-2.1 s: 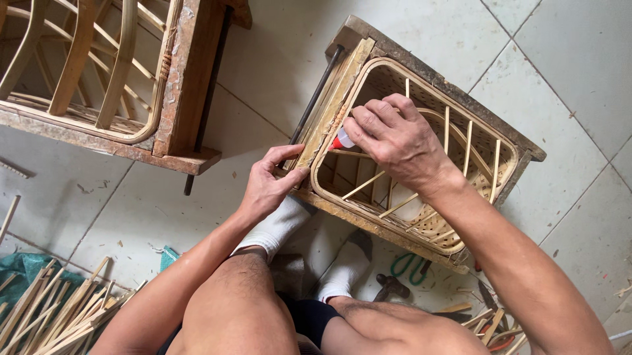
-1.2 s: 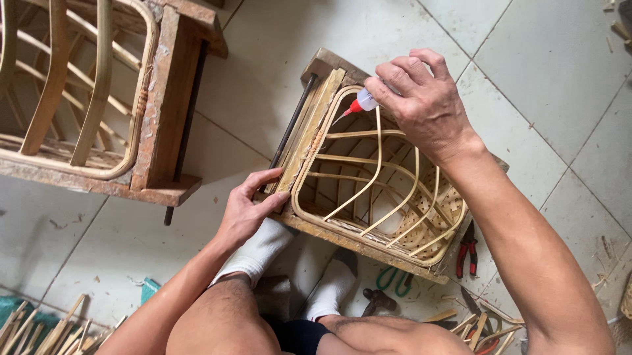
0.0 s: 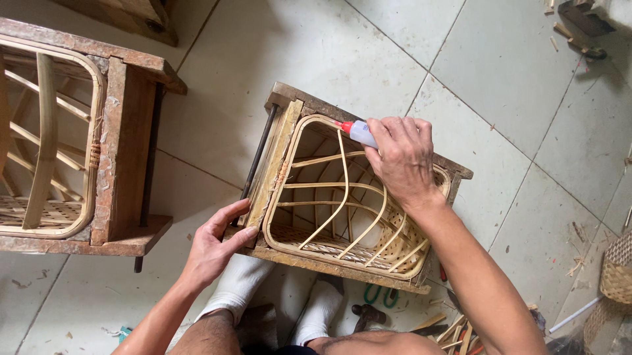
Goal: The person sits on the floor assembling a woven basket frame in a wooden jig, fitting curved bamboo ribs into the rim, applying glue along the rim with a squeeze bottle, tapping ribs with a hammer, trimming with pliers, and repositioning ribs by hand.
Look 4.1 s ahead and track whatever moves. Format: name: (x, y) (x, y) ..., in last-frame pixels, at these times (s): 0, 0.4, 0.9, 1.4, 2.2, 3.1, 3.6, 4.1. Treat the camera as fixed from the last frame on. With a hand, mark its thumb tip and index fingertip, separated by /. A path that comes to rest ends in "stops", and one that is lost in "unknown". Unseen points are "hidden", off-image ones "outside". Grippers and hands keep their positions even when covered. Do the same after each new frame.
small glue squeeze bottle with red nozzle: (360, 132) (370, 134) (384, 148) (408, 162) (447, 182) (430, 248) (429, 233) (419, 262)
yellowish wooden jig holding a ribbed basket: (351, 192) (352, 194) (355, 196) (356, 198) (364, 206) (370, 213) stops
left hand: (253, 231)/(247, 201) (251, 234)/(247, 204) (248, 235)/(243, 205) (244, 235)/(241, 205) (235, 236)/(232, 206) (218, 284)/(212, 279) (250, 271)/(250, 255) (231, 284)/(251, 264)
right hand: (368, 143)/(371, 123) (379, 145)/(381, 125) (392, 160)/(396, 142) (416, 172)/(421, 156) (451, 191)/(459, 176) (436, 253)/(424, 245) (436, 235)/(419, 237) (425, 266)/(414, 272)

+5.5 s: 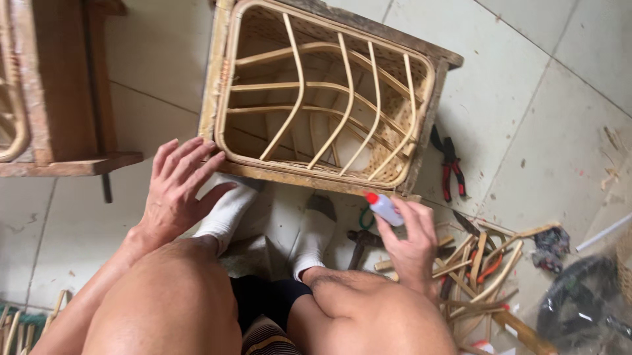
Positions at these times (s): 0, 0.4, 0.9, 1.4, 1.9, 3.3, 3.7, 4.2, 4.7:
small glue squeeze bottle with red nozzle: (384, 208) (374, 199) (372, 198) (377, 200) (398, 204) (297, 121) (254, 89) (260, 48) (256, 18)
yellowish wooden jig holding a ribbed basket: (324, 96) (324, 96) (324, 96) (324, 96) (324, 96) (313, 86) (312, 86) (313, 91) (311, 92)
left hand: (229, 183)/(220, 152) (229, 178)/(228, 156) (229, 174)/(227, 155) (227, 176)/(216, 159) (226, 177)/(206, 154) (228, 155)/(218, 131) (228, 150)/(218, 133) (226, 152)/(216, 136) (225, 156)/(215, 139)
right hand: (379, 217)/(395, 199) (378, 210)/(382, 187) (377, 207)/(379, 186) (385, 210)/(387, 190) (404, 216)/(407, 195) (313, 128)/(302, 104) (274, 74)/(251, 64) (276, 29)/(258, 27) outside

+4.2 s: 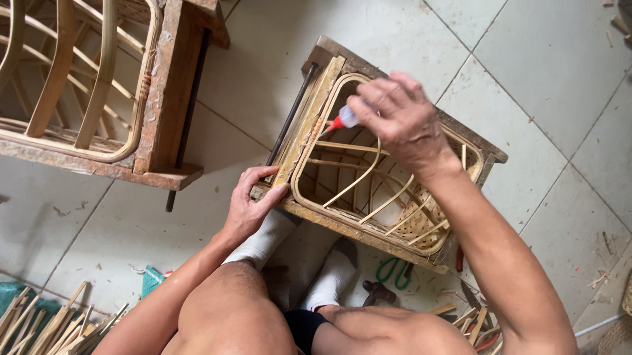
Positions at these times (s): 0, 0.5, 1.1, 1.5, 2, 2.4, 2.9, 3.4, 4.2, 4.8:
small glue squeeze bottle with red nozzle: (347, 117) (350, 91) (423, 105) (407, 103) (439, 129) (455, 140) (494, 178) (506, 195) (493, 274) (498, 272)
yellowish wooden jig holding a ribbed basket: (385, 166) (382, 168) (382, 167) (383, 166) (383, 169) (381, 169) (370, 177) (353, 176) (344, 167) (373, 161)
left hand: (283, 189)/(275, 172) (279, 192)/(274, 174) (273, 199)/(270, 178) (274, 197)/(271, 178) (271, 197)/(269, 178) (266, 196)/(264, 179) (250, 194)/(246, 170) (233, 187)/(228, 166) (217, 179)/(214, 166) (261, 173)/(233, 143)
right hand: (365, 107)/(352, 102) (365, 79)/(355, 74) (423, 120)/(430, 94) (411, 118)/(416, 96) (438, 142)/(447, 122) (456, 152)/(462, 135) (483, 184)/(498, 169) (489, 197)/(505, 188) (485, 255)/(498, 264) (408, 263)/(426, 249)

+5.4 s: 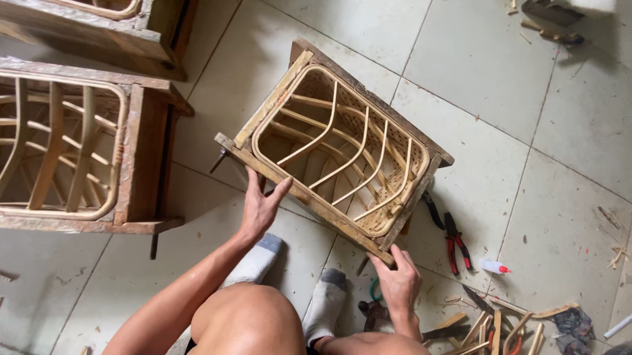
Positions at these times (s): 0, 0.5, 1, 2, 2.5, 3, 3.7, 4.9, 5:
yellowish wooden jig holding a ribbed basket: (338, 150) (335, 123) (331, 121) (364, 120) hidden hidden (296, 115) (267, 213) (232, 226)
reddish-brown wooden jig holding a ribbed basket: (54, 146) (54, 146) (54, 146) (30, 138) (12, 84) outside (30, 114) stops
left hand: (288, 184)/(250, 160) (302, 160)/(268, 131) (290, 150)/(263, 114) (70, 181)/(47, 213) (29, 138)/(2, 159) (102, 145)/(44, 141) (198, 334)/(202, 332) (212, 304)/(218, 291) (162, 321)/(190, 313)
right hand: (371, 254)/(388, 243) (438, 185)/(442, 174) (411, 181)/(404, 190) (396, 217)/(402, 209) unknown

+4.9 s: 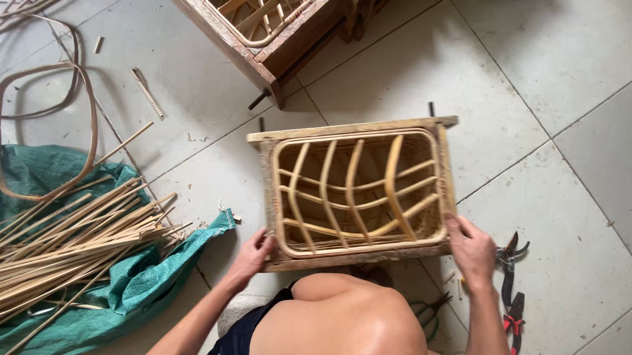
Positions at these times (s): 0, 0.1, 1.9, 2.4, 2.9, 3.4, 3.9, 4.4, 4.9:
yellowish wooden jig holding a ribbed basket: (357, 194) (324, 186) hidden hidden (289, 191) (266, 177) (274, 184) stops
red and black handled pliers: (507, 339) (507, 339) (507, 339) (507, 339) (509, 331) (448, 252) (367, 172) (362, 173) (361, 177)
left hand: (273, 235)/(276, 230) (230, 222)/(245, 232) unknown
right hand: (448, 217)/(452, 217) (412, 215)/(415, 218) (387, 340)/(411, 340) (357, 354)/(380, 354) (482, 332)/(518, 337) (436, 273)/(425, 263) (365, 193)/(355, 190) (360, 190)/(352, 190) (361, 197)/(353, 196)

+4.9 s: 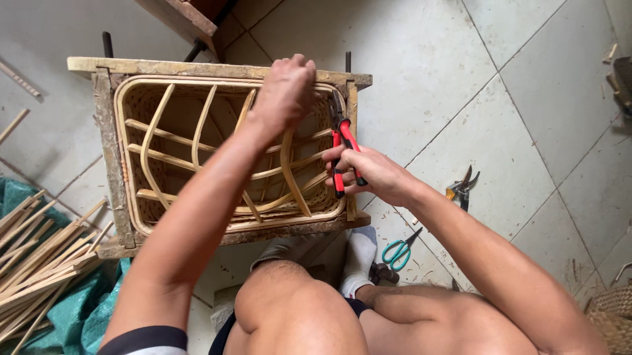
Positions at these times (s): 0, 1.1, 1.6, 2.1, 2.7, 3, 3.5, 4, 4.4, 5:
small glue squeeze bottle with red nozzle: (482, 277) (482, 277) (482, 277) (482, 277) (445, 185) (372, 97) (355, 80) (359, 82) (339, 81) (358, 167)
yellowish wooden jig holding a ribbed basket: (229, 156) (218, 158) (218, 154) (222, 154) (218, 147) (228, 146) (228, 150) stops
red and black handled pliers: (341, 136) (371, 133) (404, 221) (408, 212) stops
left hand: (310, 81)/(305, 80) (252, 244)/(238, 220) (227, 245)/(199, 215) (215, 252)/(184, 222) (253, 225)/(212, 195) (265, 224)/(226, 198) (271, 232)/(235, 205) (270, 230)/(233, 204) (270, 229)/(233, 203) (264, 231)/(228, 205)
right hand: (344, 159)/(330, 158) (366, 163)/(389, 138) (383, 229)/(410, 214) (476, 255)/(486, 273) (428, 189)/(445, 176) (369, 112)/(378, 82) (363, 87)/(362, 66) (364, 87)/(365, 70) (348, 85)/(349, 70) (356, 169)/(348, 174)

